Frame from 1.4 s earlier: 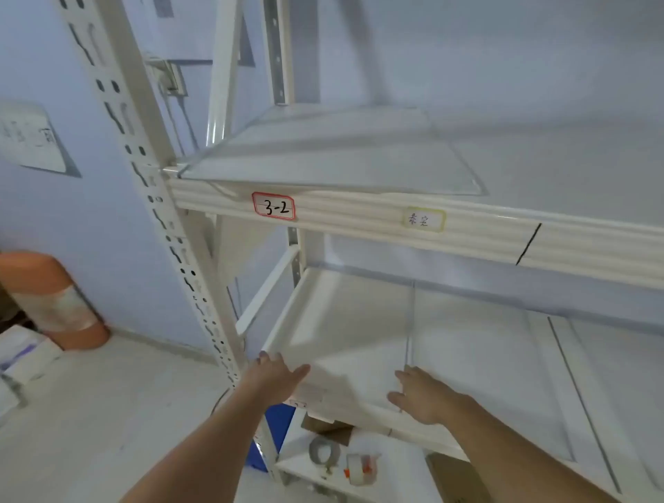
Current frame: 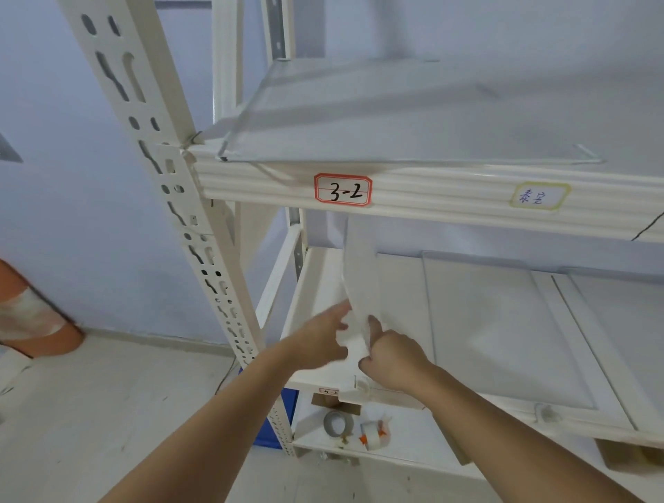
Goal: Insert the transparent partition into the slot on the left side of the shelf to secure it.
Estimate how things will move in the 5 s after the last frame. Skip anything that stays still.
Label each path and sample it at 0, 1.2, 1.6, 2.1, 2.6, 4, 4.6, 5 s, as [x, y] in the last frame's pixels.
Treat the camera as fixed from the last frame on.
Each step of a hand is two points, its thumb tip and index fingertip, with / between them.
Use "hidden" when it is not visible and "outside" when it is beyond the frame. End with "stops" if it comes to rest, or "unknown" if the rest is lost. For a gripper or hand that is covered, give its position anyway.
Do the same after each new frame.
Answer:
transparent plastic partition: [361, 272] [366, 270] [357, 270] [373, 270] [370, 277] [368, 293] [370, 293] [376, 295]
left hand: [346, 349]/[359, 303] [377, 375]/[357, 312] [359, 373]/[353, 347] [367, 357]/[368, 361] [364, 368]/[369, 372] [349, 381]/[362, 401] [353, 380]/[366, 403] [358, 380]/[369, 399]
right hand: [365, 357]/[370, 312] [354, 336]/[356, 365] [347, 332]/[359, 341] [361, 330]/[363, 345] [360, 338]/[363, 338] [357, 383]/[346, 392] [363, 385]/[354, 394] [368, 386]/[359, 397]

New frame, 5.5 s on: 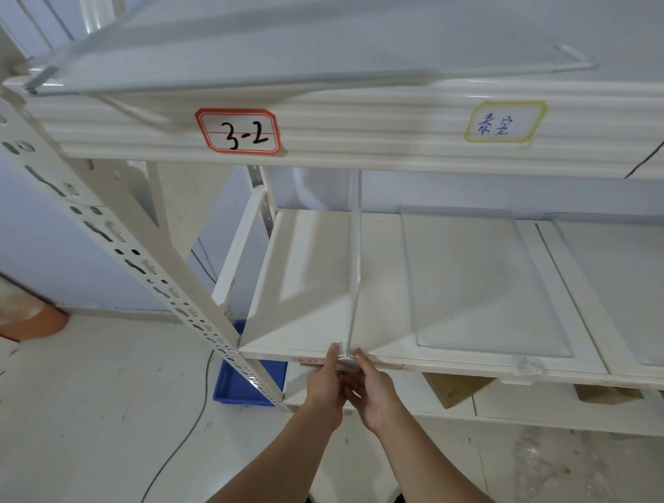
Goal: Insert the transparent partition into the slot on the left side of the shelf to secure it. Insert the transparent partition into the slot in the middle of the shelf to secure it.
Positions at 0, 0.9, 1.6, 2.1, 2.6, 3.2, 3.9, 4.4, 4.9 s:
transparent plastic partition: [355, 257] [381, 258] [408, 257] [426, 257] stops
transparent plastic partition: [477, 278] [477, 278] [477, 278] [477, 278] [477, 278] [477, 278] [485, 287] [530, 255] [561, 254]
white plastic slot clip: [347, 362] [369, 363] [390, 364] [404, 366] stops
left hand: [341, 348]/[354, 364] [360, 350]/[376, 367] [384, 352]/[399, 368] [396, 353]/[413, 373] [394, 373]/[410, 387] [464, 341]/[423, 326] [450, 317]/[439, 329] [532, 285]/[548, 277] [609, 366]/[561, 301]
right hand: [351, 354]/[342, 364] [373, 357]/[364, 365] [398, 358]/[386, 367] [413, 362]/[402, 369] [441, 373]/[433, 377] [531, 357]/[539, 351] [515, 361]/[558, 344] [599, 349]/[593, 350] [595, 319]/[591, 327]

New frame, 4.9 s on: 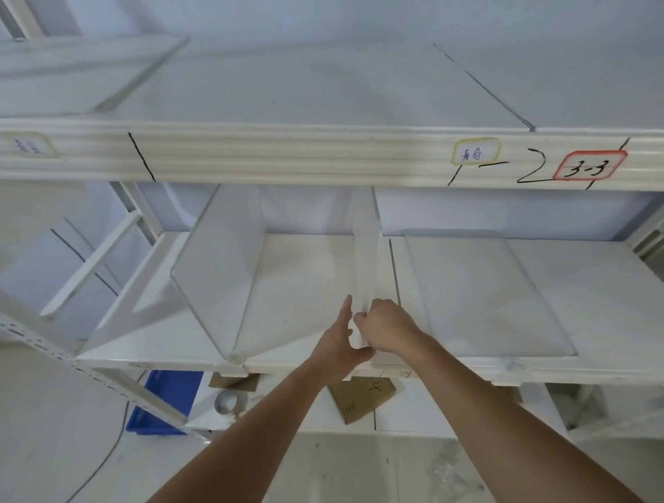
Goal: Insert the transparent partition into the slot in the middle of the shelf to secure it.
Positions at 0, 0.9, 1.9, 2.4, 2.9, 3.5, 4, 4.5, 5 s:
transparent plastic partition: [366, 259] [347, 256] [348, 257] [344, 262] stops
left hand: [374, 351]/[348, 298] [346, 349]/[348, 299] [346, 338]/[348, 338] [350, 352]/[350, 347] [344, 350]/[346, 348] [319, 379]/[319, 374] [332, 362]/[343, 372] stops
right hand: [359, 310]/[368, 319] [335, 309]/[344, 316] [338, 315]/[347, 329] [335, 324]/[341, 337] [335, 323]/[339, 334] [356, 379]/[357, 377] [346, 359]/[334, 375] [346, 362]/[336, 370] [350, 364]/[341, 370]

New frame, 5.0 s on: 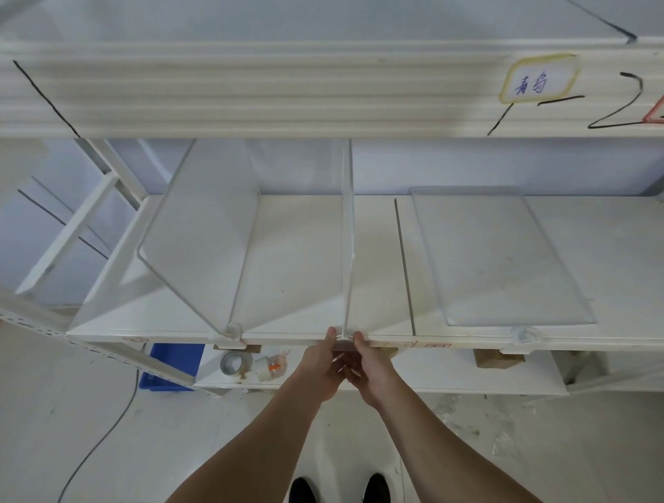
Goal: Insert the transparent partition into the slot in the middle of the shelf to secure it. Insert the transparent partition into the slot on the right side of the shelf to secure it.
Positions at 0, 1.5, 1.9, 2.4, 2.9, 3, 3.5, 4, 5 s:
transparent plastic partition: [348, 230] [414, 235] [424, 233] [431, 234] [436, 242] stops
transparent plastic partition: [495, 256] [495, 256] [495, 256] [495, 256] [495, 256] [495, 256] [495, 256] [500, 264] [536, 237]
white plastic slot clip: [344, 341] [403, 342] [409, 342] [415, 345] [421, 340] stops
left hand: [335, 330]/[349, 343] [393, 334]/[410, 345] [402, 332]/[414, 345] [408, 333]/[420, 347] [418, 356]/[432, 365] [436, 356]/[447, 361] [474, 323]/[467, 321] [493, 303]/[486, 314] [589, 319]/[565, 246]
right hand: [353, 335]/[343, 341] [413, 339]/[400, 345] [421, 341]/[405, 346] [428, 340]/[410, 345] [466, 343]/[459, 346] [480, 335]/[471, 335] [559, 327]/[553, 315] [578, 331]/[568, 323] [588, 287]/[595, 306]

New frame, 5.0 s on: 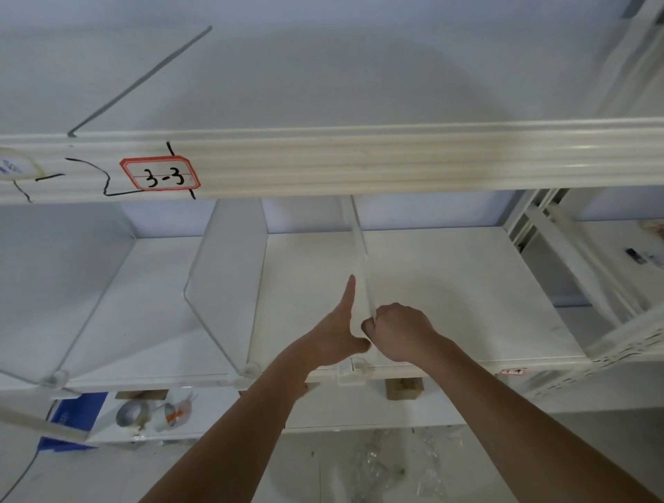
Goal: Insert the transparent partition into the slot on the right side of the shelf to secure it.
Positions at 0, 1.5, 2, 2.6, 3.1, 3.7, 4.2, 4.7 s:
left hand: [371, 347]/[358, 278] [369, 356]/[359, 288] [368, 361]/[360, 295] [366, 384]/[356, 297] [360, 377]/[349, 313] [361, 380]/[351, 314] [361, 377]/[351, 316] [364, 365]/[358, 338]
right hand: [369, 316]/[382, 333] [357, 327]/[362, 346] [357, 331]/[363, 347] [350, 327]/[360, 349] [347, 322]/[355, 347] [353, 327]/[358, 348] [350, 322]/[357, 348] [353, 331]/[356, 342]

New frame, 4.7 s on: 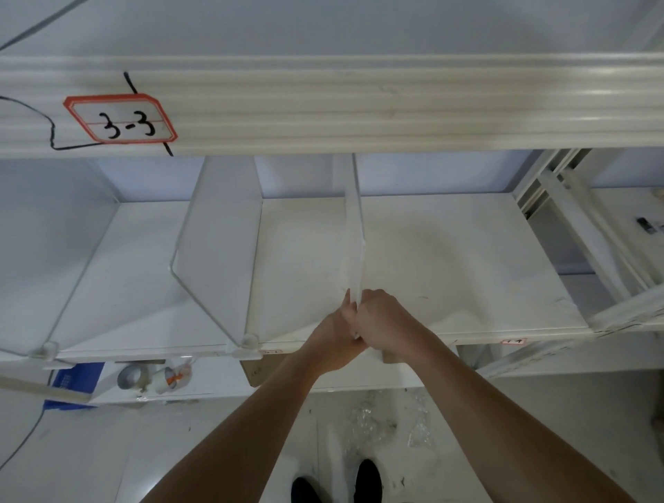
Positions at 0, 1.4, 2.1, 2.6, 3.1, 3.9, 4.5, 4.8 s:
transparent plastic partition: [354, 236] [357, 244] [358, 242] [370, 236] [413, 235] [463, 232] [469, 241] [469, 234]
white plastic slot clip: hidden [351, 345] [354, 344] [376, 344] [418, 343] [466, 340] [480, 344] hidden
left hand: [367, 338]/[360, 309] [343, 348]/[337, 338] [346, 335]/[352, 346] [368, 338]/[374, 348] [408, 336]/[414, 348] [453, 333]/[457, 346] [460, 347]/[449, 340] [480, 338]/[463, 309]
right hand: [356, 304]/[359, 314] [369, 347]/[368, 340] [359, 335]/[349, 343] [380, 336]/[369, 344] [420, 334]/[409, 341] [465, 333]/[449, 340] [483, 338]/[486, 334] [472, 306]/[467, 308]

